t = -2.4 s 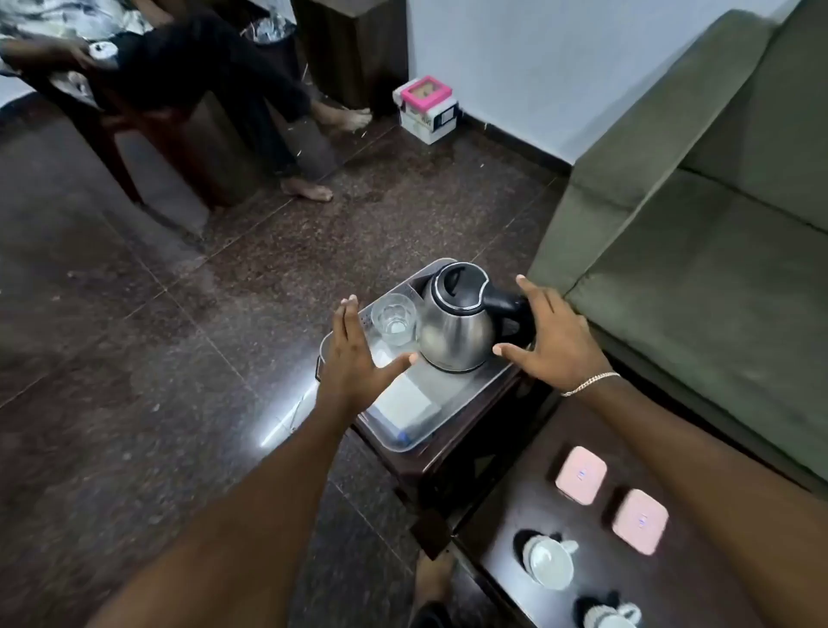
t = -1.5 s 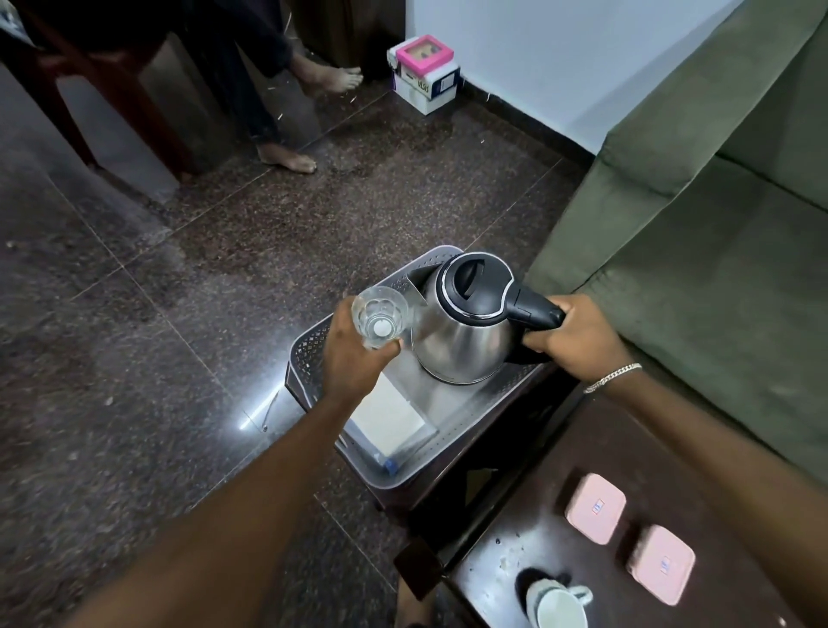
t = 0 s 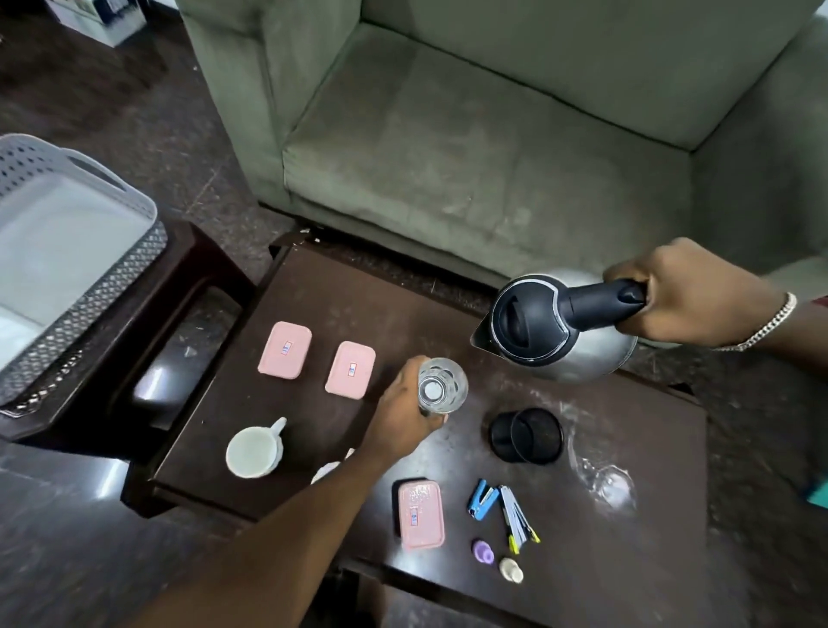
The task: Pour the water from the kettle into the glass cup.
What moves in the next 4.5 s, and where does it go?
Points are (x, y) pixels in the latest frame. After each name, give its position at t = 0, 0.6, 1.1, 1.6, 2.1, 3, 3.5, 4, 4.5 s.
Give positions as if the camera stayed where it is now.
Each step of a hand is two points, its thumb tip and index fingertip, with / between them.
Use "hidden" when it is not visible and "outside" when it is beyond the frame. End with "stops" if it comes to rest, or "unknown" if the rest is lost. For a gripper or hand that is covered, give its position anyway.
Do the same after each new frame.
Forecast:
steel electric kettle: (559, 324) (549, 348) (562, 337) (578, 341) (607, 334) (651, 320) (628, 328) (603, 340) (560, 326)
left hand: (441, 418)/(431, 364) (446, 420)/(435, 367) (448, 415)/(435, 366) (445, 415)/(435, 365) (447, 417)/(438, 369) (449, 416)/(436, 369) (450, 416)/(435, 369) (451, 416)/(436, 369) (467, 422)/(416, 333)
right hand: (631, 320)/(644, 311) (607, 340)/(618, 333) (624, 331)/(633, 323) (624, 336)/(625, 324) (654, 324)/(658, 315) (697, 309)/(704, 300) (658, 312)/(680, 308) (652, 325)/(664, 318) (620, 325)/(634, 319)

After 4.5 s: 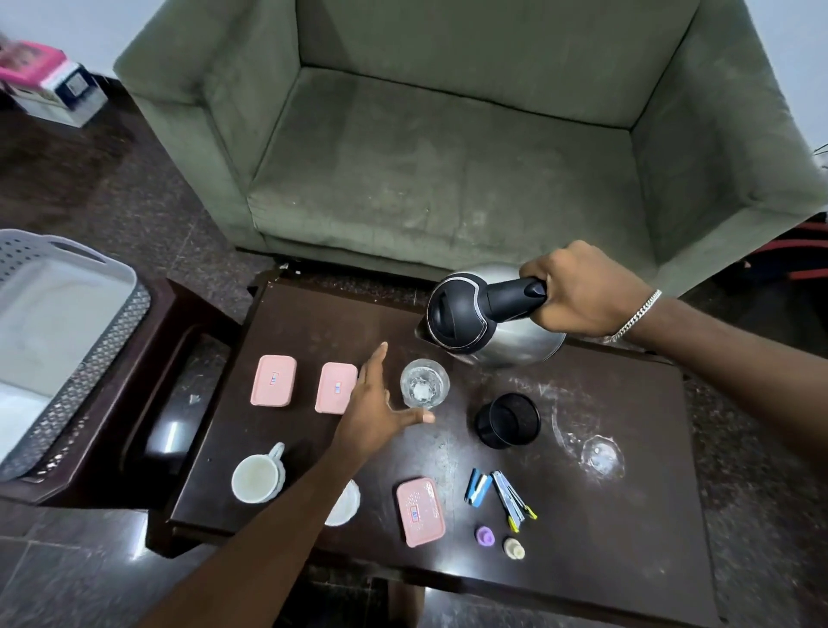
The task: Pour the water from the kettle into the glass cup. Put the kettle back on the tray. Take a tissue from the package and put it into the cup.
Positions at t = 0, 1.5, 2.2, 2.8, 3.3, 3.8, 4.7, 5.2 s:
steel electric kettle: (492, 316) (10, 264) (34, 295) stops
clear zip bag with blue seal: (9, 420) (9, 420) (9, 420) outside outside (143, 347) (381, 297) (433, 316)
white tissue: hidden outside outside outside outside (157, 327) hidden hidden
left hand: (438, 416)/(386, 344) outside outside outside outside (15, 346)/(6, 308) (358, 295)/(347, 287) (402, 290)/(449, 241)
right hand: (546, 306)/(554, 299) (12, 243)/(32, 225) (35, 274)/(17, 214) outside outside (168, 349)/(186, 330) (399, 291)/(395, 290) (453, 285)/(445, 293)

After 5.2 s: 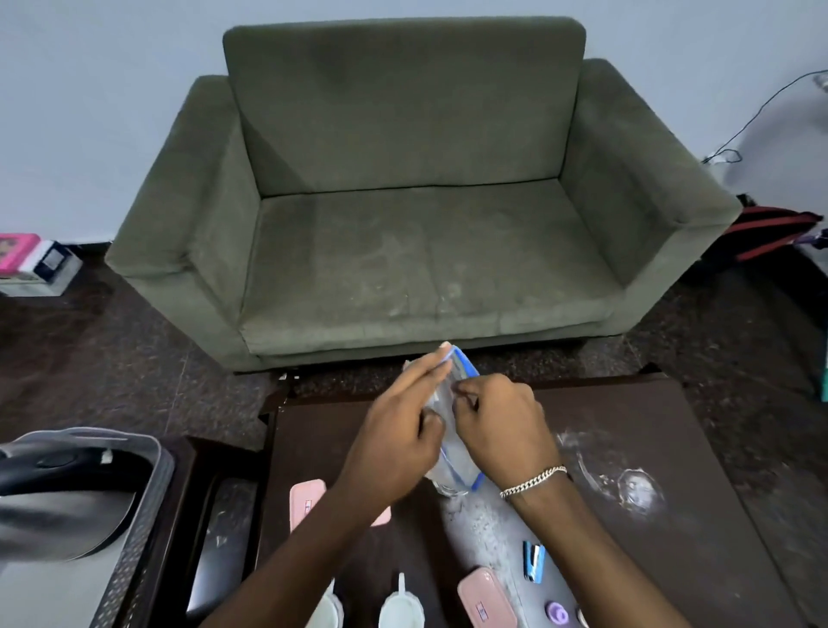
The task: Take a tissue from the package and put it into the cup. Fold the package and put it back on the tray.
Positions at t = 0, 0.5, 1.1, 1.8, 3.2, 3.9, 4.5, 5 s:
clear zip bag with blue seal: (450, 421) (449, 416) (455, 438) (494, 465) (502, 397) (477, 371) (468, 394) (437, 395)
white tissue: hidden (430, 368) (496, 426) (602, 478) hidden (556, 480) stops
left hand: (420, 414)/(447, 358) (434, 442)/(465, 374) (426, 430)/(442, 367) (468, 450)/(485, 397) (451, 384)/(401, 334) (436, 373)/(430, 330) (427, 370)/(393, 359) (406, 405)/(409, 367)
right hand: (462, 396)/(456, 401) (443, 404)/(438, 384) (525, 416)/(532, 416) (637, 480)/(650, 492) (525, 394)/(514, 401) (508, 376)/(517, 325) (512, 339)/(515, 369) (458, 405)/(455, 368)

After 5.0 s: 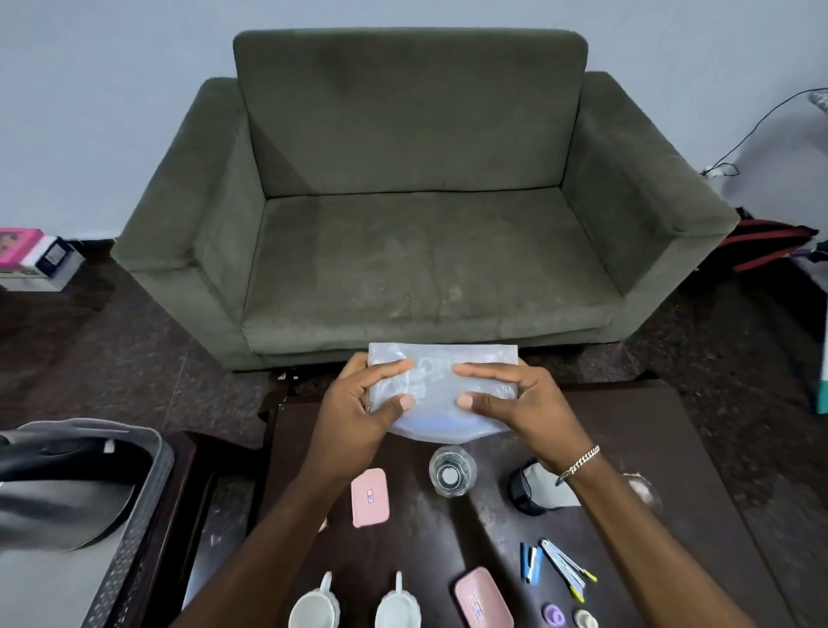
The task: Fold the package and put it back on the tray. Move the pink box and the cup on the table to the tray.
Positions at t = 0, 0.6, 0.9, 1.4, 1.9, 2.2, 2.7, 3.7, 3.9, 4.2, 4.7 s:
clear zip bag with blue seal: (440, 391) (255, 446) (83, 549) outside outside outside outside outside stops
pink lidded box: (322, 524) (322, 524) (322, 524) (322, 524) (322, 524) (322, 524) (322, 524) (307, 503) (313, 504) (297, 507) (77, 575)
pink lidded box: (370, 497) (370, 497) (370, 497) (370, 497) (370, 497) (370, 497) (370, 497) (363, 496) (364, 497) (352, 499) (148, 552)
left hand: (409, 401)/(413, 363) (224, 475)/(203, 410) (32, 591)/(8, 526) outside outside outside/(20, 615) outside (304, 544)/(294, 474) (313, 545)/(307, 470) (292, 546)/(296, 472) outside/(83, 529)
right hand: (461, 402)/(458, 365) (296, 459)/(286, 397) (140, 552)/(127, 486) outside/(12, 602) outside/(58, 618) outside outside (365, 535)/(363, 469) (370, 531)/(363, 466) (350, 531)/(352, 463) (128, 606)/(151, 503)

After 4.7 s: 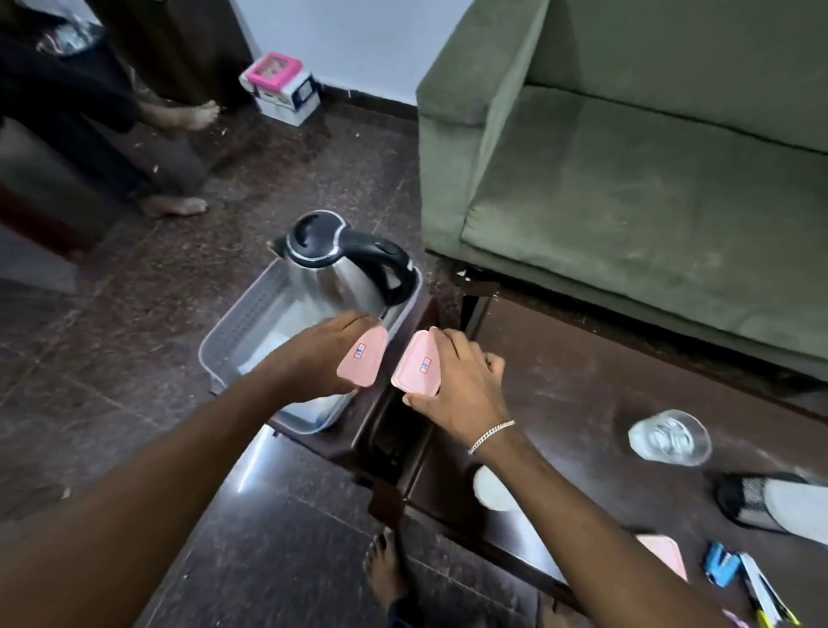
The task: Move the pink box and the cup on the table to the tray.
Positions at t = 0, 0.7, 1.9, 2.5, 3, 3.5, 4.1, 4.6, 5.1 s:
pink lidded box: (362, 355) (284, 374) stops
pink lidded box: (419, 365) (314, 387) stops
white teacup: (492, 487) (492, 487) (497, 487) (475, 467) (300, 345) (276, 309) stops
white teacup: (568, 520) (568, 520) (564, 528) (541, 504) (384, 372) (352, 344) stops
left hand: (353, 392)/(375, 322) (269, 390)/(302, 348) (509, 523)/(520, 459) (476, 497)/(493, 448) (306, 373)/(309, 317) (278, 326)/(284, 287) (286, 329)/(293, 290) (358, 360)/(352, 319) (597, 492)/(609, 420)
right hand: (405, 397)/(432, 327) (294, 415)/(329, 368) (549, 545)/(571, 496) (537, 533)/(551, 482) (367, 395)/(390, 346) (335, 358)/(364, 327) (332, 358)/(365, 326) (370, 366)/(418, 330) (612, 494)/(674, 465)

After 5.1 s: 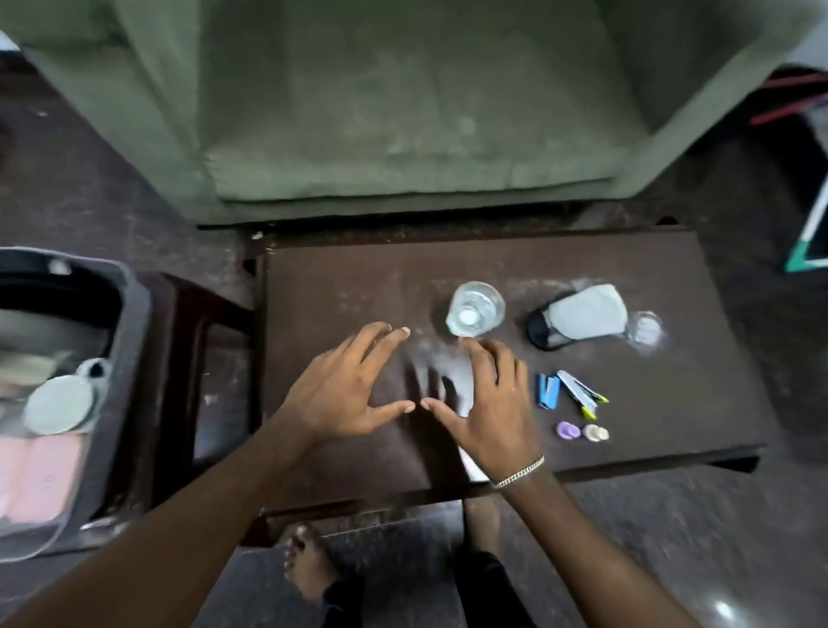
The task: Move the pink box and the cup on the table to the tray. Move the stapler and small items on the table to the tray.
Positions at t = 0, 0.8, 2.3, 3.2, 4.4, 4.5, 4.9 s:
pink lidded box: (507, 425) (506, 424) outside outside hidden hidden hidden
small blue stapler: (547, 390) (542, 390) (15, 490) outside hidden hidden hidden
left hand: (413, 405)/(401, 329) (489, 432)/(513, 394) outside outside (562, 434)/(545, 375) (571, 443)/(560, 397) (574, 432)/(568, 425)
right hand: (427, 399)/(467, 341) (548, 411)/(543, 371) (1, 531)/(3, 459) outside/(12, 427) (583, 416)/(607, 379) (597, 416)/(617, 384) (576, 407)/(585, 390)

